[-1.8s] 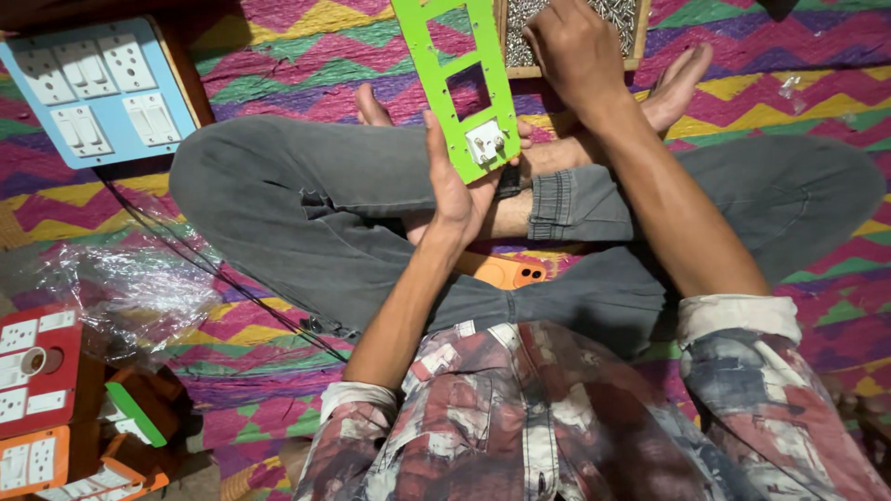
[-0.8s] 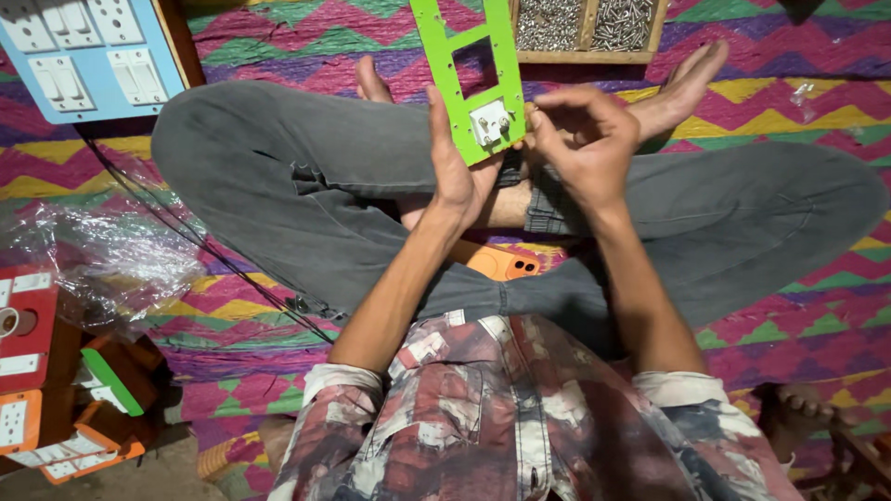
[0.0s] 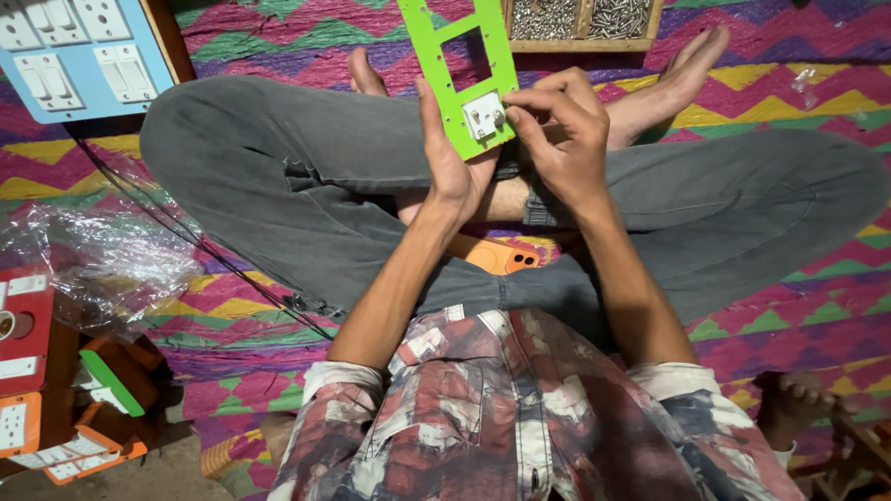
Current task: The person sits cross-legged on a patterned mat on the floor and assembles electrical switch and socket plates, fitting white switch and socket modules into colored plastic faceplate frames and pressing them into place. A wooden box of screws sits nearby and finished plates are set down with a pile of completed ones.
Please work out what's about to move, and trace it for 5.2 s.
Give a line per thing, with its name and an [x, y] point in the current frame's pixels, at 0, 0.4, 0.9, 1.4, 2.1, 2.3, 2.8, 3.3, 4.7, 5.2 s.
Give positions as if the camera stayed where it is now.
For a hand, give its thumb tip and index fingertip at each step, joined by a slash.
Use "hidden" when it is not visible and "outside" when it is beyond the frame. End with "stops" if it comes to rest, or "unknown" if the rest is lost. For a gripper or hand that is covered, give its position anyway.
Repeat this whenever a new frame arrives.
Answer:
lime green faceplate with white socket: [458, 45] [461, 48] [452, 48] [452, 49] [451, 48] [450, 48] [450, 49] [451, 49] [485, 26] [490, 39]
left hand: [416, 89]/[476, 65] [415, 88]/[476, 67] [407, 86]/[475, 63] [407, 88]/[478, 63] [407, 87]/[456, 53] [406, 87]/[457, 54] [404, 86]/[472, 59] [405, 83]/[470, 54] [508, 95]/[501, 62] [513, 99]/[506, 65]
right hand: [510, 108]/[513, 91] [505, 114]/[521, 99] [496, 129]/[518, 99] [497, 126]/[520, 97] [496, 125]/[524, 106] [496, 125]/[521, 101] [496, 125]/[515, 99] [495, 126]/[513, 99] [620, 6]/outside unknown

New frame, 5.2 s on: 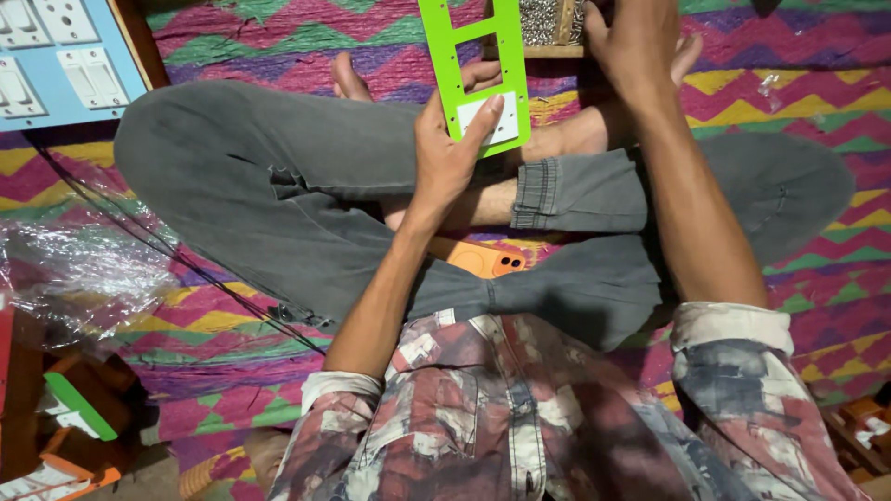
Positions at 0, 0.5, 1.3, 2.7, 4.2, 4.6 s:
lime green faceplate with white socket: [473, 45] [471, 42] [479, 43] [462, 3] [479, 19] [479, 10]
left hand: [497, 103]/[490, 71] [495, 99]/[487, 67] [497, 105]/[490, 75] [483, 79]/[481, 56] [480, 86]/[485, 66] [491, 93]/[485, 68]

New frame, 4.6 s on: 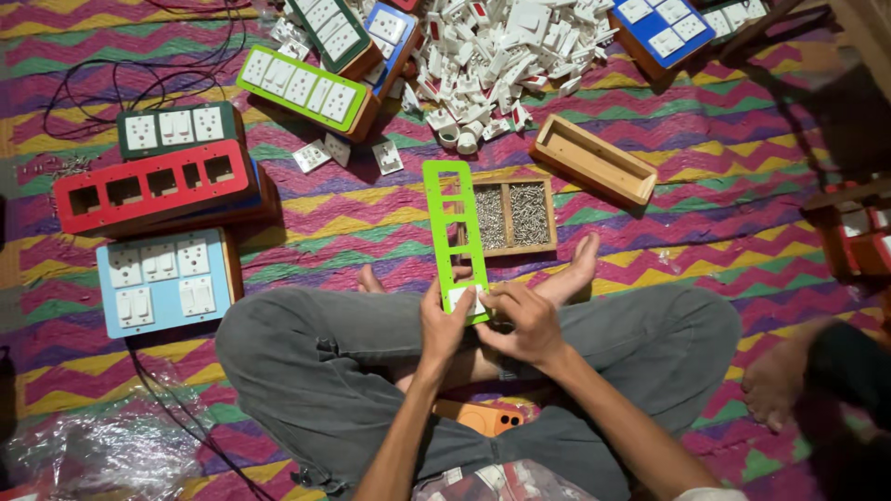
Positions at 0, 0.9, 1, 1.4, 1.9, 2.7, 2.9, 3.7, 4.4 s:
lime green faceplate with white socket: [455, 241] [452, 232] [451, 233] [458, 234] [454, 227] [496, 340] [451, 302] [438, 310] [450, 316]
left hand: [471, 288]/[465, 273] [474, 289]/[467, 272] [473, 288]/[467, 273] [474, 289]/[466, 274] [501, 326]/[490, 276] [514, 379]/[539, 311] [462, 302]/[450, 258] [412, 285]/[443, 265] [425, 282]/[456, 272]
right hand: [478, 326]/[484, 298] [493, 296]/[482, 278] [492, 297]/[481, 279] [489, 298]/[482, 278] [519, 291]/[510, 275] [551, 266]/[535, 270] [510, 237]/[511, 227] [486, 229]/[488, 227] [471, 263]/[470, 254]

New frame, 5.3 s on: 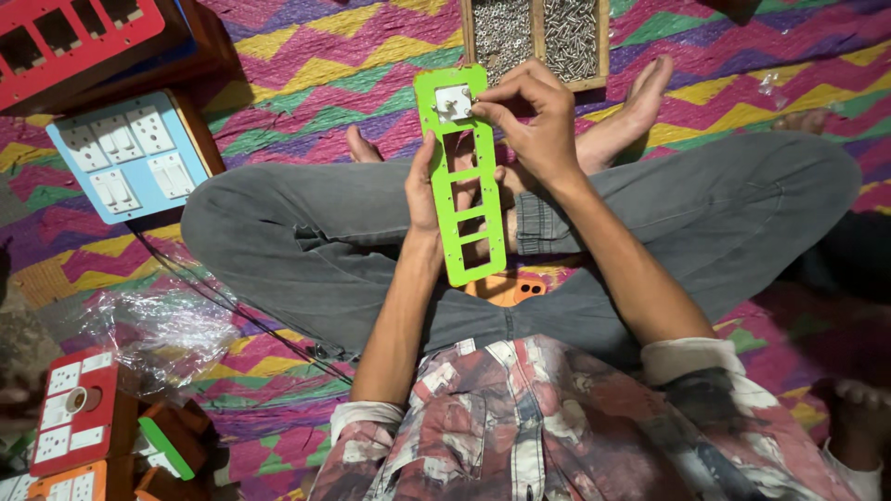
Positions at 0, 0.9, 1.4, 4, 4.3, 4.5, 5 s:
lime green faceplate with white socket: [462, 175] [461, 175] [463, 172] [542, 138] [544, 138] [544, 135] [542, 123]
white switch module: hidden hidden hidden hidden hidden [521, 3] [535, 150]
left hand: [427, 132]/[468, 117] [420, 133]/[471, 118] [420, 130]/[467, 114] [497, 136]/[507, 137] [491, 131]/[504, 128] [489, 126]/[503, 124] [495, 127]/[497, 117]

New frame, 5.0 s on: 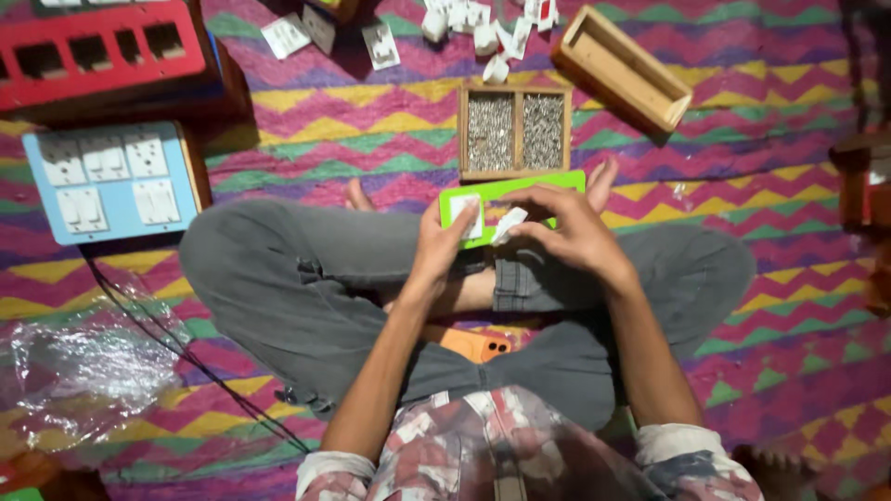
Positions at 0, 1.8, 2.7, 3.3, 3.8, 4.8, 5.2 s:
white switch module: [510, 224] [489, 232] stops
left hand: [474, 203]/[475, 196] [493, 231]/[472, 222] [493, 229]/[472, 218] [492, 226]/[468, 218] [488, 227]/[464, 221] stops

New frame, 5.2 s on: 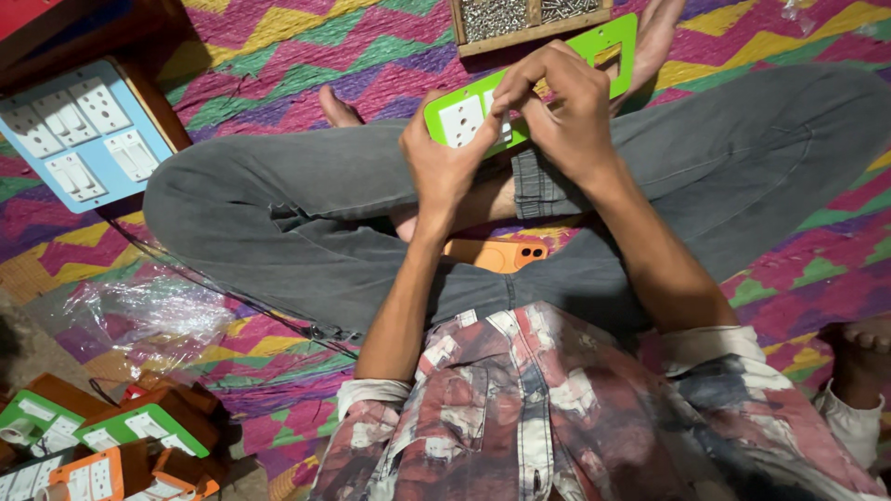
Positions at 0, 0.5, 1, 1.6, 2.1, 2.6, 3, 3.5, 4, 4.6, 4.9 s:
lime green faceplate with white socket: [529, 90] [529, 89] [530, 88] [530, 89] [531, 91] [529, 85] [530, 58] [553, 66] [341, 42] [369, 37] [379, 28]
white switch module: [497, 114] [498, 114] [496, 112] [497, 115] [497, 116] [495, 111] [468, 96] [492, 107] [370, 77] [390, 72] [401, 69]
left hand: [496, 114]/[466, 113] [496, 115]/[467, 111] [497, 112]/[466, 112] [496, 112]/[468, 109] [497, 113]/[469, 109] [491, 109]/[463, 102] [467, 103]/[381, 61] [506, 142]/[473, 81] [334, 103]/[350, 63] [343, 93]/[370, 46] [352, 88]/[387, 42]
right hand: [517, 91]/[517, 92] [507, 91]/[529, 94] [504, 93]/[513, 89] [498, 95]/[511, 87] [497, 102]/[504, 73] [514, 76]/[538, 20] outside outside outside outside outside

